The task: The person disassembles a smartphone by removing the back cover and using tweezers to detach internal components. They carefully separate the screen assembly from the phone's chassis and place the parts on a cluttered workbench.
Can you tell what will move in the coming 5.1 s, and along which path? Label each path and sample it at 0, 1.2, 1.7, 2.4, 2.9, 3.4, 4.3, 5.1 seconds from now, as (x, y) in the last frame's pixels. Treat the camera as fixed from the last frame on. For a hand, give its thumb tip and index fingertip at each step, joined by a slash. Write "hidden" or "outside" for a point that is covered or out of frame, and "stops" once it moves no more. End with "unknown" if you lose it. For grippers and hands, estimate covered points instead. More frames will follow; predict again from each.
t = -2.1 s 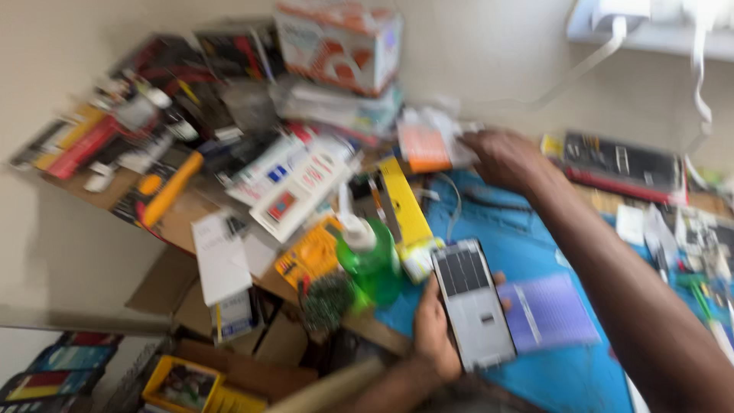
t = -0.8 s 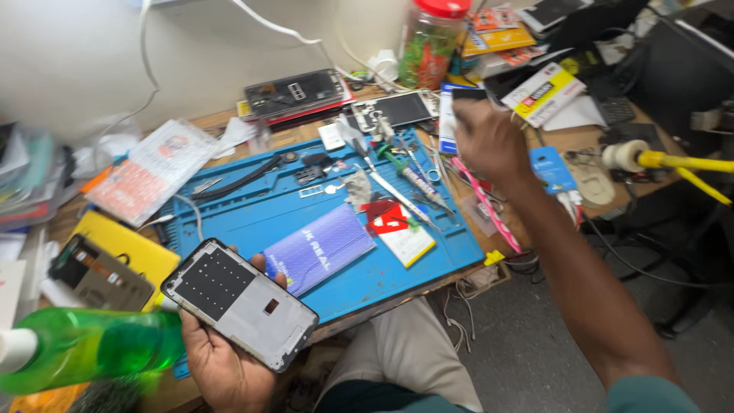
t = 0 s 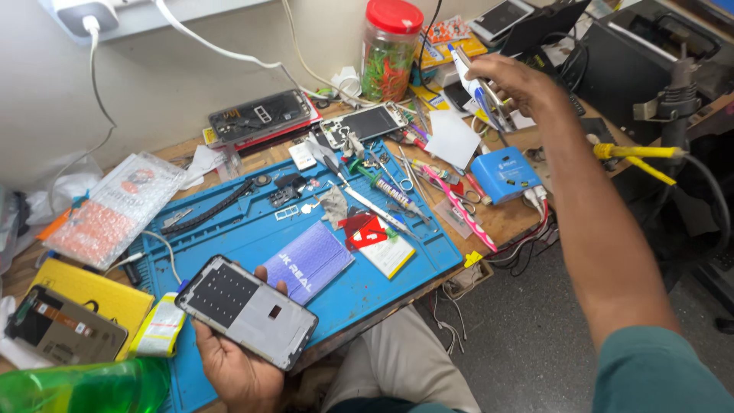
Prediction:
grey and black phone chassis: (247, 312) (255, 283) (261, 297) (272, 320) outside outside outside (241, 275)
replacement phone display with HD film: (67, 328) (67, 328) (67, 328) (67, 328) (67, 328) (79, 350) (78, 271) (370, 195)
black phone screen on blue and white box: (479, 89) (441, 124) stops
white and yellow SK Luxury box: hidden (563, 7) (494, 73) hidden hidden hidden hidden (459, 117)
left hand: (193, 313)/(216, 272) (209, 270)/(242, 254) unknown
right hand: (470, 78)/(473, 74) (572, 34)/(600, 4) (493, 92)/(511, 66) (401, 260)/(397, 251) outside/(7, 371) (95, 326)/(39, 315) (84, 229)/(74, 209) (411, 230)/(376, 204)

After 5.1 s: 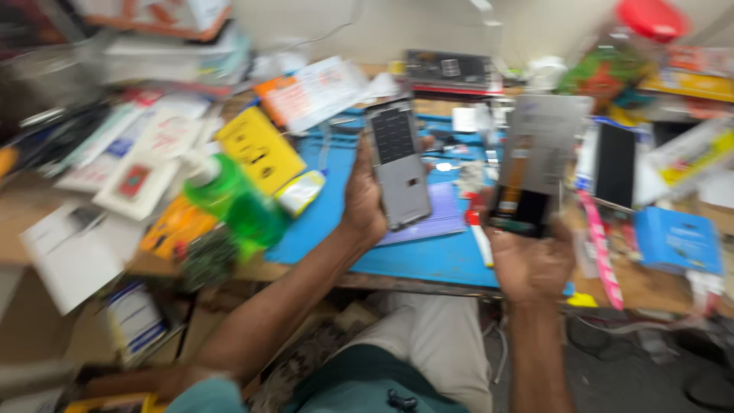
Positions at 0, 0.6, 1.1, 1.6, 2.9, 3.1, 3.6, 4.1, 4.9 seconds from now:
grey and black phone chassis: (398, 163) (412, 152) (406, 155) (409, 155) (416, 164) (418, 165) (419, 169) (425, 168) (461, 168)
replacement phone display with HD film: (537, 164) (480, 171) (454, 178) (446, 179) (436, 152) (434, 152) (431, 162) (430, 165) (460, 174)
left hand: (358, 136)/(404, 125) (379, 129)/(409, 115) (377, 137)/(394, 122) (381, 140)/(395, 123) (397, 149)/(404, 131) (399, 149)/(404, 134) (403, 152)/(408, 137) (413, 151)/(421, 134) (453, 163)/(456, 153)
right hand: (559, 213)/(535, 176) (480, 233)/(510, 175) (465, 235)/(487, 175) (459, 237)/(479, 179) (433, 215)/(460, 161) (431, 215)/(458, 162) (431, 222)/(453, 172) (430, 229)/(438, 183) (476, 172)/(486, 144)

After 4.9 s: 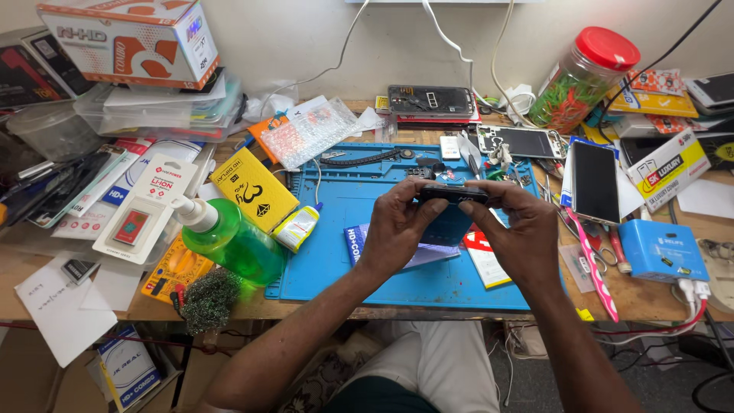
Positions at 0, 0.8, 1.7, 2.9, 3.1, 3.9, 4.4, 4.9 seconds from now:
grey and black phone chassis: (452, 206) (446, 209) (428, 225) (407, 244) (409, 241) (421, 239) (405, 241) (404, 240)
replacement phone display with HD film: (451, 215) (445, 218) (427, 229) (405, 247) (406, 245) (423, 240) (406, 242) (405, 241)
long metal tweezers: (488, 217) (488, 217) (488, 217) (488, 217) (488, 217) (488, 217) (544, 230) (513, 246)
left hand: (443, 204)/(445, 193) (444, 203)/(446, 190) (449, 188)/(455, 187) (433, 267)/(447, 219) (433, 266)/(448, 217) (440, 267)/(456, 213) (425, 270)/(443, 223) (424, 269)/(444, 224)
right hand: (467, 209)/(475, 181) (465, 205)/(467, 191) (463, 218)/(468, 195) (446, 255)/(443, 255) (449, 259)/(443, 252) (482, 252)/(484, 235) (523, 234)/(524, 211) (473, 250)/(495, 243)

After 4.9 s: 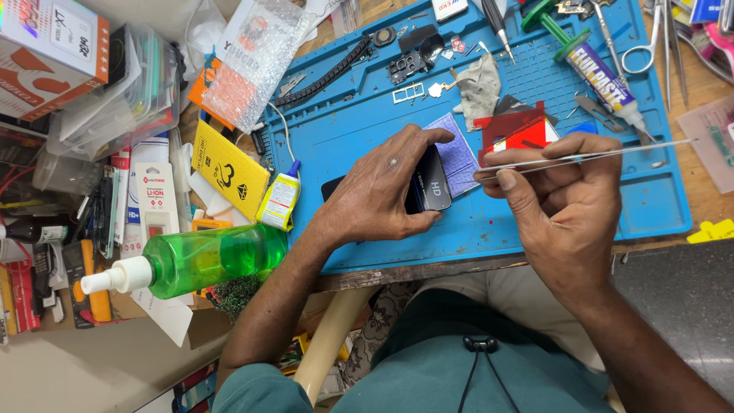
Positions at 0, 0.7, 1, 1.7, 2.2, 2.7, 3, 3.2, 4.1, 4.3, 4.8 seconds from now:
grey and black phone chassis: (390, 187) (392, 186) (393, 187) (394, 188) (394, 189) (396, 188) (397, 187) (396, 187) (399, 183) (396, 183) (368, 163)
replacement phone display with HD film: (392, 187) (395, 186) (396, 187) (396, 188) (397, 189) (398, 188) (399, 188) (398, 187) (401, 183) (399, 183) (371, 172)
long metal tweezers: (579, 158) (562, 177) (552, 199) (550, 213) (564, 195) (562, 193) (567, 188) (573, 170) (622, 141) (575, 103) hidden
left hand: (433, 215)/(450, 136) (433, 218)/(451, 137) (435, 220)/(451, 137) (437, 221)/(450, 139) (437, 221)/(450, 141) (438, 221)/(452, 140) (439, 222)/(455, 139) (438, 221)/(455, 139) (440, 217)/(453, 132) (440, 213)/(445, 120) (399, 173)/(313, 98)
right hand: (504, 174)/(546, 151) (486, 185)/(528, 159) (482, 195)/(521, 178) (480, 199)/(520, 190) (488, 191)/(529, 173) (487, 191)/(526, 173) (492, 188)/(530, 170) (497, 179)/(540, 161) (533, 155)/(580, 122) (580, 134)/(613, 70) (417, 147)/(417, 103)

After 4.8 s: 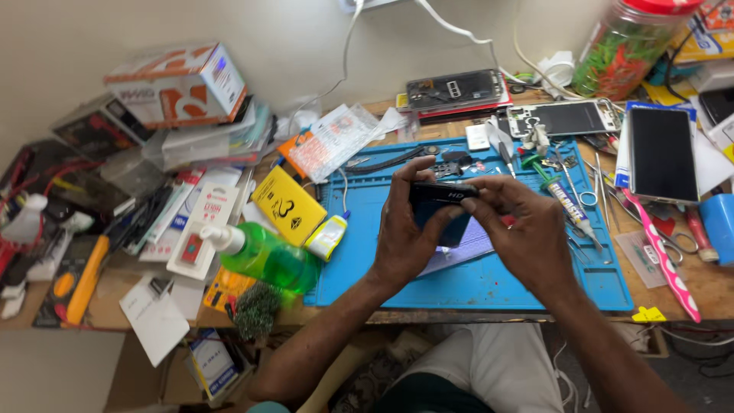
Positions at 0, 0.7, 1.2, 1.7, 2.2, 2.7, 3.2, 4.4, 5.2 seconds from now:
grey and black phone chassis: (440, 209) (418, 225) (418, 228) (416, 228) (414, 228) (418, 230) (421, 228) (412, 236) (412, 233)
replacement phone display with HD film: (440, 215) (422, 230) (422, 232) (419, 231) (417, 231) (421, 234) (425, 232) (415, 239) (415, 237)
left hand: (461, 215)/(431, 164) (387, 197)/(432, 169) (396, 203)/(442, 167) (396, 203)/(442, 169) (398, 205)/(441, 170) (402, 207)/(446, 174) stops
right hand: (469, 208)/(473, 186) (437, 199)/(431, 176) (444, 199)/(429, 162) (443, 198)/(420, 162) (439, 200)/(420, 169) (442, 202)/(425, 174) (439, 205)/(424, 184) (435, 216)/(427, 202) (428, 218)/(402, 194)

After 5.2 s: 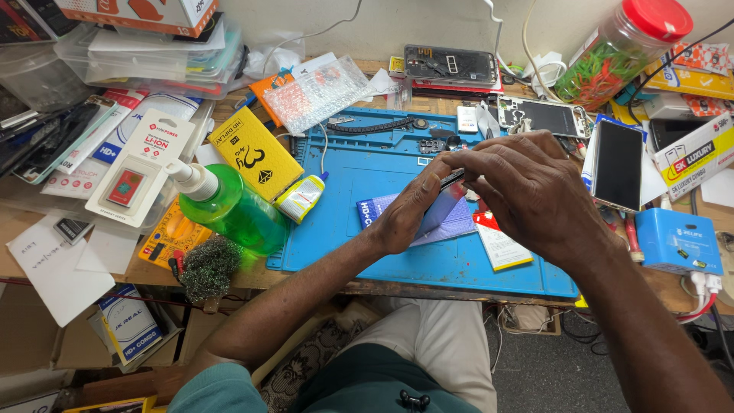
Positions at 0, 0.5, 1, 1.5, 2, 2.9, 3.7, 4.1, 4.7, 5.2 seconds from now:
grey and black phone chassis: (437, 201) (438, 201) (443, 198) (446, 199) (440, 212) (462, 208) (424, 253) (411, 253) (404, 257) (415, 252)
replacement phone display with HD film: (440, 205) (441, 206) (446, 203) (449, 204) (442, 217) (462, 212) (423, 256) (410, 256) (403, 259) (414, 254)
long metal tweezers: hidden hidden (512, 192) hidden hidden (518, 201) (536, 222) (534, 266) (525, 277) (540, 256)
left hand: (434, 174)/(467, 153) (431, 174)/(468, 158) (433, 183)/(472, 158) (434, 190)/(474, 161) (432, 182)/(478, 171) (465, 188)/(488, 186) (444, 207)/(452, 248) (428, 205)/(437, 249) (421, 208)/(427, 252) (434, 212)/(437, 256)
right hand: (466, 185)/(451, 154) (468, 186)/(452, 156) (473, 188)/(469, 158) (481, 186)/(483, 161) (493, 184)/(487, 165) (525, 216)/(525, 203) (517, 230)/(539, 202) (491, 259)/(526, 245) (478, 270)/(512, 256) (507, 254)/(530, 241)

